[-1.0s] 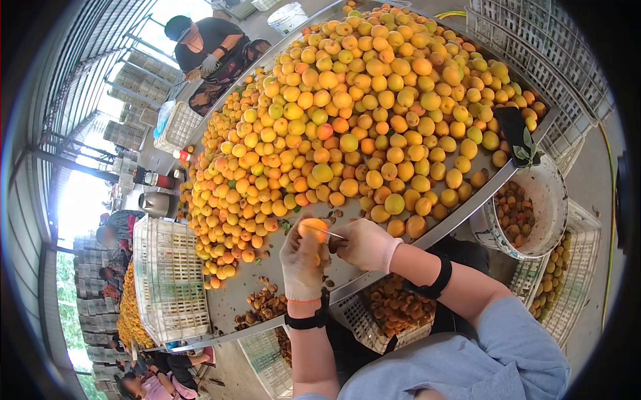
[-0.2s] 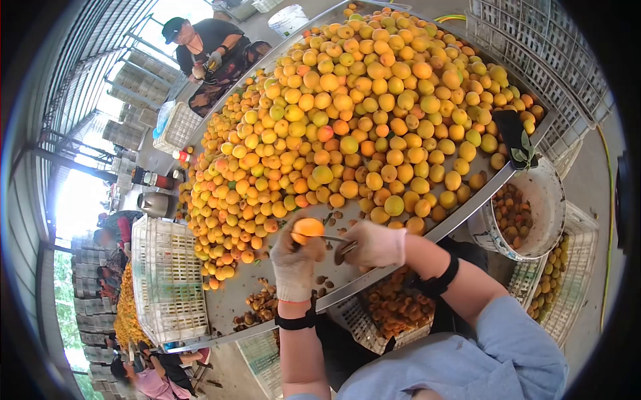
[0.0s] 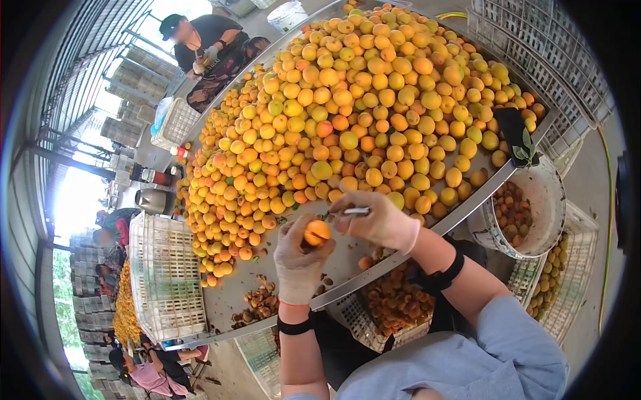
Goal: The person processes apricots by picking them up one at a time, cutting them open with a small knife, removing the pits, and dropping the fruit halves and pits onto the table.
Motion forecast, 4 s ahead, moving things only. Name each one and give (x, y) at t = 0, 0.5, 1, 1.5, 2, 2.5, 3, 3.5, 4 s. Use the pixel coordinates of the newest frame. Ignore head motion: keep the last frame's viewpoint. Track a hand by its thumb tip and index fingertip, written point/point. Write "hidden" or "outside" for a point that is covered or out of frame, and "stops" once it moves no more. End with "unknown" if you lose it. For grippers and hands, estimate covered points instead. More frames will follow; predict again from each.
small curved knife: (351, 211) (361, 181) (344, 221) (399, 152) (392, 161) (345, 221) (337, 227) stops
orange apricot: (317, 233) (305, 233) (332, 244) hidden hidden hidden hidden hidden hidden
yellow-orange apricot: hidden hidden hidden hidden hidden (307, 215) (314, 215) (329, 216) (309, 214)
left hand: (330, 238)/(310, 215) (302, 236)/(303, 215) (301, 230)/(327, 224) (337, 249)/(342, 241) (339, 201)/(330, 188) (297, 222)/(309, 204) (310, 220)/(308, 205) (340, 226)/(321, 206) (322, 224)/(307, 203)
right hand: (338, 229)/(334, 220) (342, 211)/(336, 203) (327, 230)/(321, 210) (376, 164)/(368, 160) (371, 177)/(363, 171) (347, 235)/(341, 232) (339, 242)/(339, 237) (337, 231)/(337, 228) (345, 244)/(337, 246)

